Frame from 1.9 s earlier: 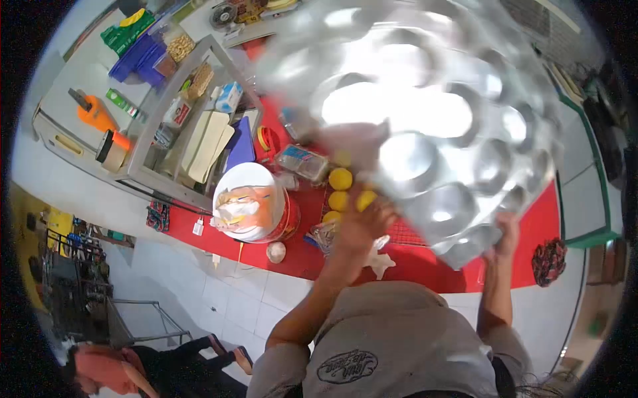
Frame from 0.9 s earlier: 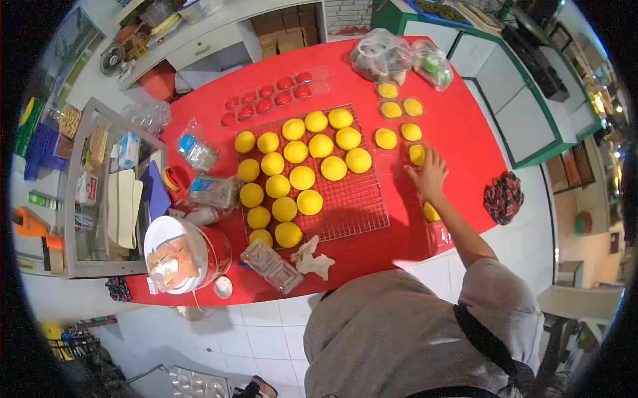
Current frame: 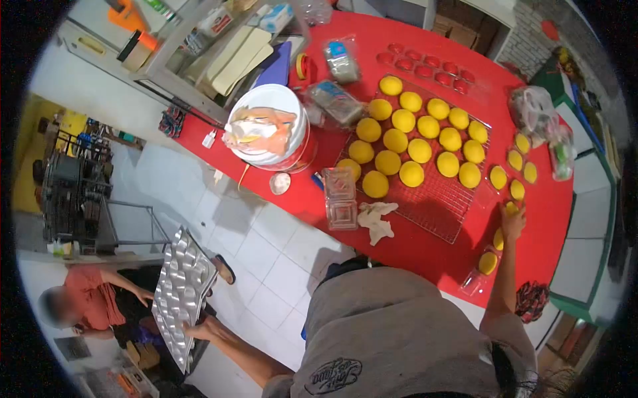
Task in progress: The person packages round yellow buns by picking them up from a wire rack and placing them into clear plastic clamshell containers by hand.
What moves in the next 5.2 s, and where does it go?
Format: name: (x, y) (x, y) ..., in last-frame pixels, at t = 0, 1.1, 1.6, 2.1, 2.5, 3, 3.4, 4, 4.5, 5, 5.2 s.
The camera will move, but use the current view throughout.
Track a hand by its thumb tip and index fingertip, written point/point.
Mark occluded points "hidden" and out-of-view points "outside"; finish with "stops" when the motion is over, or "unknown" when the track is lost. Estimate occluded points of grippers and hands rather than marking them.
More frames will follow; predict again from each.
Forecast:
metal muffin tray: (181, 297) (168, 260) hidden hidden hidden hidden hidden hidden hidden hidden hidden
yellow bun in clear clamshell: (516, 189) (523, 202) (539, 210) (547, 194) stops
yellow bun in clear clamshell: (511, 208) (516, 221) (532, 227) (543, 216) stops
yellow bun in clear clamshell: (498, 239) (501, 249) (516, 252) (537, 238) stops
yellow bun in clear clamshell: (487, 263) (488, 271) (503, 272) (528, 261) stops
yellow bun in clear clamshell: (497, 178) (497, 178) (497, 178) (497, 178) (497, 178) (527, 204) stops
stack of clear clamshell containers: (340, 199) (340, 199) (340, 199) (340, 199) (340, 199) (340, 199) (340, 199) (340, 199) (355, 207) (397, 227) (410, 226)
left hand: (172, 316)/(170, 309) (184, 288)/(182, 280) (216, 260)/(218, 252) (244, 249)/(248, 243) (267, 244)/(271, 237) (290, 247)/(289, 242) (313, 238)/(313, 233) (327, 208)/(323, 201) (346, 200)/(342, 200) (398, 207)/(402, 198) (413, 208)/(422, 201)
right hand: (501, 205)/(522, 203) (505, 220)/(526, 219) (524, 223)/(542, 223) (531, 202)/(547, 194) (498, 207)/(510, 195) (521, 223)/(531, 213) (525, 180)/(539, 170) (520, 172)/(535, 159) (443, 206)/(446, 188) (418, 210)/(421, 196) (430, 212)/(434, 197)

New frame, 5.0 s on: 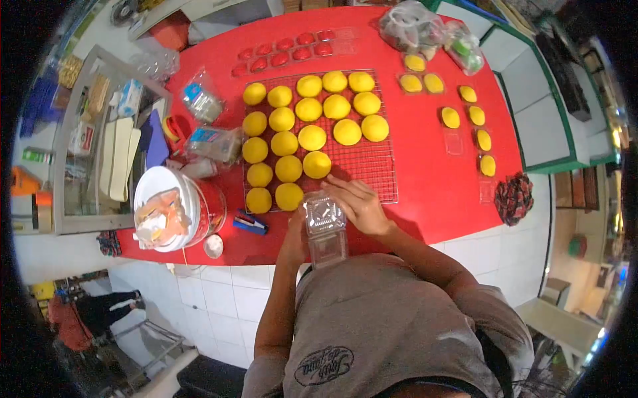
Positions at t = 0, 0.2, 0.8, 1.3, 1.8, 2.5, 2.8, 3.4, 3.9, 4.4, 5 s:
stack of clear clamshell containers: (326, 229) (337, 221) (352, 203) (350, 207) (345, 200) (357, 203) stops
clear plastic clamshell container: hidden hidden hidden hidden (406, 166) (357, 180) (348, 174) (348, 169) (345, 168) (347, 178) (358, 182)
round yellow bun: (375, 128) (375, 128) (375, 128) (375, 128) (375, 128) (375, 128) (375, 128) (374, 126) (362, 147) (349, 161) (359, 166)
left hand: (313, 211)/(314, 199) (325, 206)/(333, 191) (351, 179)/(359, 165) (339, 174)/(355, 174) (333, 175)/(342, 167) (343, 202)/(353, 196) (353, 193)/(354, 167) (320, 158)/(340, 154) (320, 157)/(346, 152) (323, 160)/(353, 155) (335, 169)/(365, 170)
right hand: (335, 201)/(328, 188) (348, 196)/(341, 180) (367, 179)/(365, 168) (371, 192)/(373, 186) (417, 170)/(421, 163) (367, 170)/(366, 159) (367, 141)/(378, 118) (371, 139)/(376, 108) (358, 163)/(365, 126) (348, 183)/(348, 144) (357, 183)/(366, 144)

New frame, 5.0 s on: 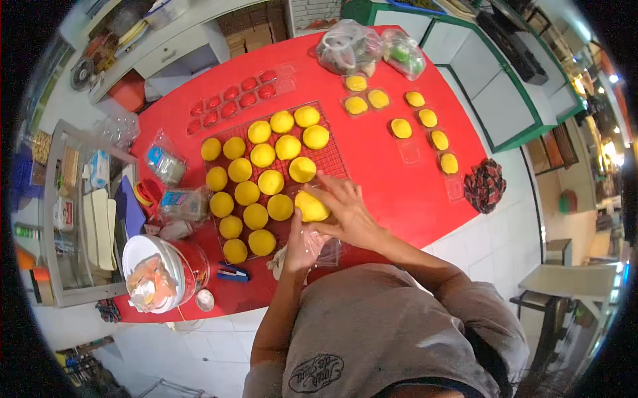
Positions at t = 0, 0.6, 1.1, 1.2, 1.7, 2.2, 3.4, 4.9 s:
stack of clear clamshell containers: (327, 249) (327, 249) (327, 249) (327, 249) (327, 249) (327, 249) (325, 233) (321, 247)
clear plastic clamshell container: (314, 220) (355, 221) (349, 217) (351, 217) (363, 224) (417, 158) (411, 153) (411, 153)
round yellow bun: (312, 205) (354, 209) (347, 211) (349, 212) (359, 215) (415, 153) (409, 145) (409, 145)
left hand: (293, 210)/(321, 205) (331, 211)/(356, 207) (341, 220)/(347, 207) (340, 219)/(345, 205) (345, 220)/(350, 205) (328, 228)/(325, 219) (313, 232)/(306, 228) (310, 243)/(304, 239)
right hand: (313, 221)/(313, 184) (339, 226)/(354, 188) (349, 234)/(358, 193) (351, 233)/(360, 188) (353, 235)/(363, 191) (406, 164)/(425, 141) (336, 209)/(332, 196) (331, 228)/(329, 221)

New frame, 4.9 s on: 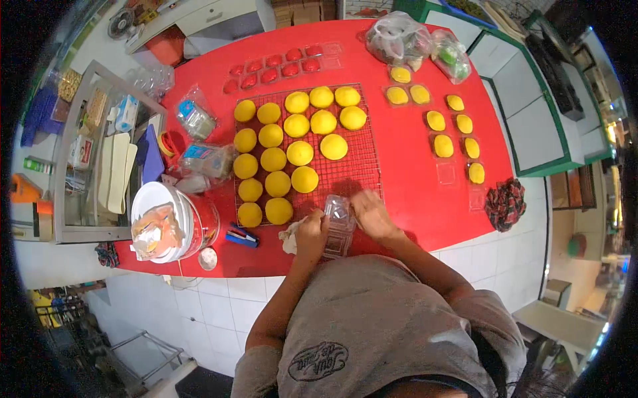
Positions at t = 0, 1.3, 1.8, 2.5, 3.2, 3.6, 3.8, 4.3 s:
stack of clear clamshell containers: (337, 227) (346, 208) (340, 220) stops
clear plastic clamshell container: hidden (359, 171) (312, 182) (277, 177) (288, 182) (289, 187) (290, 187) (289, 182)
round yellow bun: (334, 146) (334, 146) (334, 146) (330, 145) (307, 181) (309, 192) stops
left hand: (327, 221)/(323, 215) (357, 234)/(343, 196) (325, 196)/(318, 171) (295, 192)/(305, 177) (302, 184)/(299, 165) (293, 187)/(308, 169) (310, 190)/(311, 170) (286, 186)/(308, 169)
right hand: (351, 210)/(351, 203) (392, 175)/(398, 169) (337, 194)/(342, 183) (326, 158)/(335, 130) (308, 199)/(307, 160) (313, 207)/(304, 175) (316, 209)/(308, 179) (311, 211)/(303, 184)

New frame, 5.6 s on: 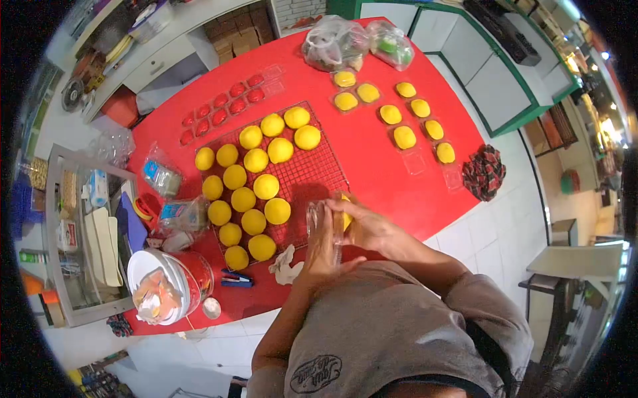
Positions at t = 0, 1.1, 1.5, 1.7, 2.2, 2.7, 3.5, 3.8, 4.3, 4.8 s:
stack of clear clamshell containers: (321, 232) (324, 231) (325, 231) (326, 234) (326, 247) (327, 249) (321, 245) (323, 240) (325, 240) (322, 214)
clear plastic clamshell container: (342, 217) (418, 171) stops
round yellow bun: (345, 213) (415, 162) stops
left hand: (361, 250)/(336, 209) (311, 211)/(308, 196) (310, 211)/(309, 202) (309, 214)/(307, 210) (309, 226)/(307, 225) (309, 233)/(306, 232) (321, 244)/(309, 231) (328, 255)/(314, 236) (328, 258)/(317, 238) (318, 229)/(310, 213)
right hand: (336, 200)/(331, 196) (404, 169)/(418, 140) (344, 204)/(341, 189) (332, 213)/(326, 202) (323, 228)/(318, 219) (327, 234)/(315, 226) (320, 238)/(320, 231) (325, 234)/(326, 230) (334, 233)/(330, 232) (345, 158)/(348, 151)

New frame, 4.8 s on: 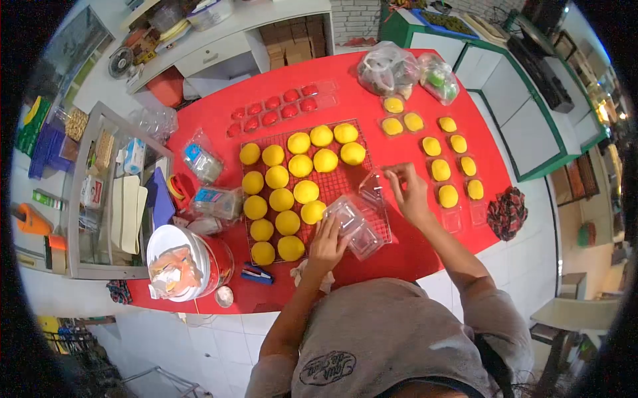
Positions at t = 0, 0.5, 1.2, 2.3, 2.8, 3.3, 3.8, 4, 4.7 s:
clear plastic clamshell container: (374, 187) (342, 215) (321, 204) (327, 207) (329, 216) (333, 218) (333, 216) (336, 211) (372, 224)
round yellow bun: (352, 153) (352, 153) (349, 153) (326, 193) (325, 203) (331, 205) (329, 204) (332, 208) (369, 215)
left hand: (350, 241)/(344, 224) (322, 204)/(344, 200) (301, 191)/(320, 179) (304, 197)/(328, 186) (306, 203)/(325, 190) (312, 204)/(325, 187) (334, 218)/(328, 194) (337, 223)/(329, 195) (375, 246)/(362, 208)
right hand: (391, 177)/(395, 171) (353, 184)/(354, 176) (343, 164)/(353, 138) (326, 212)/(322, 175) (326, 224)/(318, 195) (331, 218)/(323, 195) (339, 214)/(334, 182) (350, 204)/(355, 172) (366, 234)/(381, 200)

